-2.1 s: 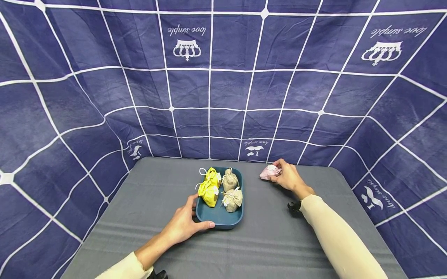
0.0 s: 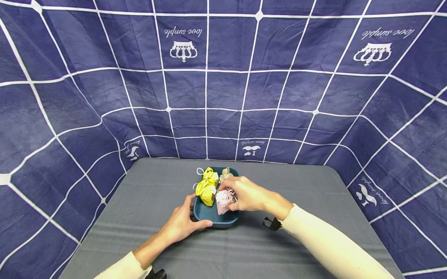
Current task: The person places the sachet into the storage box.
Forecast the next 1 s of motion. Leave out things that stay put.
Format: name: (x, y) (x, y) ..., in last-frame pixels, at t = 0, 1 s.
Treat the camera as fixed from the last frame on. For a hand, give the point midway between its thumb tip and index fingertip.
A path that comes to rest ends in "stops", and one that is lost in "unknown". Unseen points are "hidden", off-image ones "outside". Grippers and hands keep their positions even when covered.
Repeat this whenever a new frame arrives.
pink drawstring sachet: (225, 200) (222, 211)
right hand: (221, 201) (219, 213)

